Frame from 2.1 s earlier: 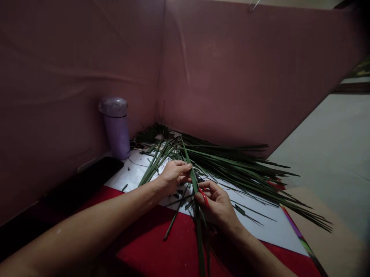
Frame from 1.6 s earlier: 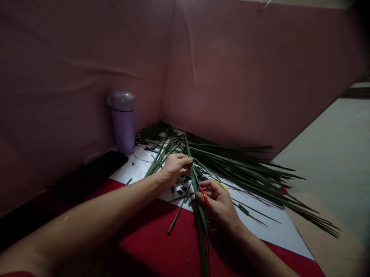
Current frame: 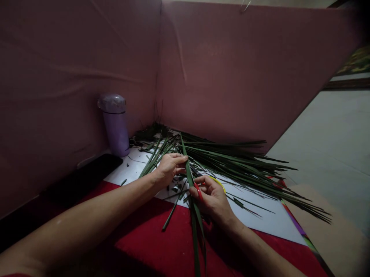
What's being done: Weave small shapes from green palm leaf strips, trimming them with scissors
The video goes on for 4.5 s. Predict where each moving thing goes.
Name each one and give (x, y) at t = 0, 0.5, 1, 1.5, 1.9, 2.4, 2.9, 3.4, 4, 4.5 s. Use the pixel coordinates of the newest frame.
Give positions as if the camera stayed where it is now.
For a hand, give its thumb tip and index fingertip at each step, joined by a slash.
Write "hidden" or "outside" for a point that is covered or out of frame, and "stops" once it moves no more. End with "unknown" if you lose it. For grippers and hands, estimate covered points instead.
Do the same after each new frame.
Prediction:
small red-handled scissors: (198, 191) (198, 187) (195, 187) (196, 186) (196, 184) (195, 184) (195, 182) (196, 181) (197, 180) (202, 175)
left hand: (190, 158)/(189, 160) (189, 156)/(187, 159) (188, 157)/(185, 160) (188, 159)/(186, 161) (188, 162)/(186, 163) (190, 162)/(187, 164) (191, 164)/(187, 165) (193, 165)/(189, 167) (195, 164)/(190, 167) (200, 174)/(195, 174)
right hand: (190, 189)/(193, 186) (189, 181)/(194, 180) (187, 183)/(193, 181) (188, 182)/(193, 180) (188, 181)/(193, 179) (188, 179)/(193, 178) (188, 178)/(194, 178) (189, 176)/(194, 176) (190, 175)/(195, 174) (196, 170)/(199, 170)

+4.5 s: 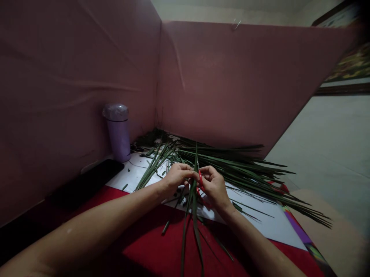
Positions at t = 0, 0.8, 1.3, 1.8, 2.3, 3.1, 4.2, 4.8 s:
green palm leaf strip piece: (195, 179) (192, 183) (189, 183) (191, 183) (201, 184) (209, 182) (195, 183) (194, 182)
small red-handled scissors: (201, 178) (222, 165) (204, 182) (199, 187) (203, 184) (213, 179) (212, 181) (209, 179)
left hand: (199, 178)/(194, 178) (197, 178)/(193, 180) (189, 162)/(187, 165) (183, 156)/(182, 158) (201, 178)/(196, 182) (195, 172)/(192, 174) (198, 176)/(192, 178) (196, 173)/(192, 177)
right hand: (194, 174)/(198, 174) (217, 161)/(218, 162) (199, 180)/(201, 179) (192, 188)/(195, 185) (195, 183)/(201, 179) (207, 175)/(209, 176) (212, 181)/(206, 177) (209, 181)/(204, 179)

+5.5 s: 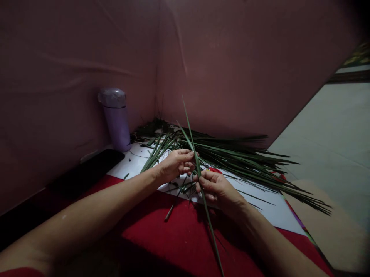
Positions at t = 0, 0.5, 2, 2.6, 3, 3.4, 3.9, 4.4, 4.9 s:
left hand: (197, 155)/(199, 156) (200, 161)/(198, 168) (201, 164)/(198, 168) (200, 164)/(198, 165) (199, 167)/(196, 168) (198, 166)/(195, 168) (199, 166)/(197, 166) (197, 162)/(194, 163) (201, 168)/(197, 171)
right hand: (199, 177)/(195, 180) (201, 173)/(203, 177) (201, 171)/(200, 176) (197, 174)/(198, 176) (199, 174)/(200, 174) (199, 173)/(201, 172) (198, 174)/(201, 173) (196, 175)/(197, 178) (198, 173)/(199, 178)

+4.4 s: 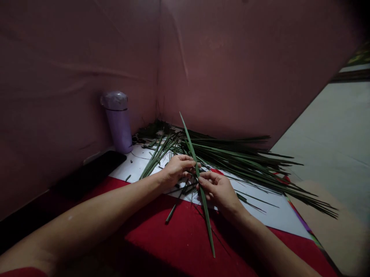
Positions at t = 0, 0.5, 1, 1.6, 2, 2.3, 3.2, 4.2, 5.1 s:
small red-handled scissors: (215, 171) (215, 171) (215, 171) (215, 171) (215, 171) (215, 172) (208, 179) (210, 174) (208, 176)
left hand: (198, 164)/(196, 164) (202, 169)/(198, 172) (202, 171)/(199, 174) (196, 170)/(194, 167) (193, 166)/(192, 163) (193, 167)/(193, 164) (194, 164)/(192, 161) (201, 169)/(198, 168) (203, 167)/(198, 168)
right hand: (197, 177)/(198, 179) (200, 175)/(201, 180) (200, 175)/(200, 177) (214, 177)/(212, 179) (216, 179)/(215, 181) (222, 172)/(217, 172) (204, 177)/(209, 173) (204, 174)/(211, 168) (204, 176)/(208, 170)

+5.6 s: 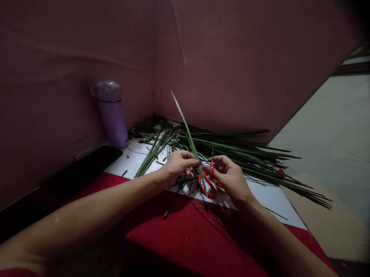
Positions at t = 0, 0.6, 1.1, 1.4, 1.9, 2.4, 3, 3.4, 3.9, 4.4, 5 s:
green palm leaf strip piece: (198, 160) (192, 153) stops
small red-handled scissors: (212, 167) (218, 173) (213, 184) (211, 184) (210, 183) stops
left hand: (202, 162)/(198, 164) (197, 155)/(193, 158) (196, 156)/(193, 158) (196, 156)/(194, 158) (197, 156)/(193, 159) (197, 158)/(193, 159) (197, 158)/(194, 161) (198, 159)/(195, 161) (195, 155)/(192, 158) stops
right hand: (205, 167)/(209, 162) (213, 169)/(211, 173) (209, 181)/(207, 190) (208, 182)/(206, 190) (206, 183)/(204, 188) (204, 187)/(204, 187) (204, 187)/(206, 183) stops

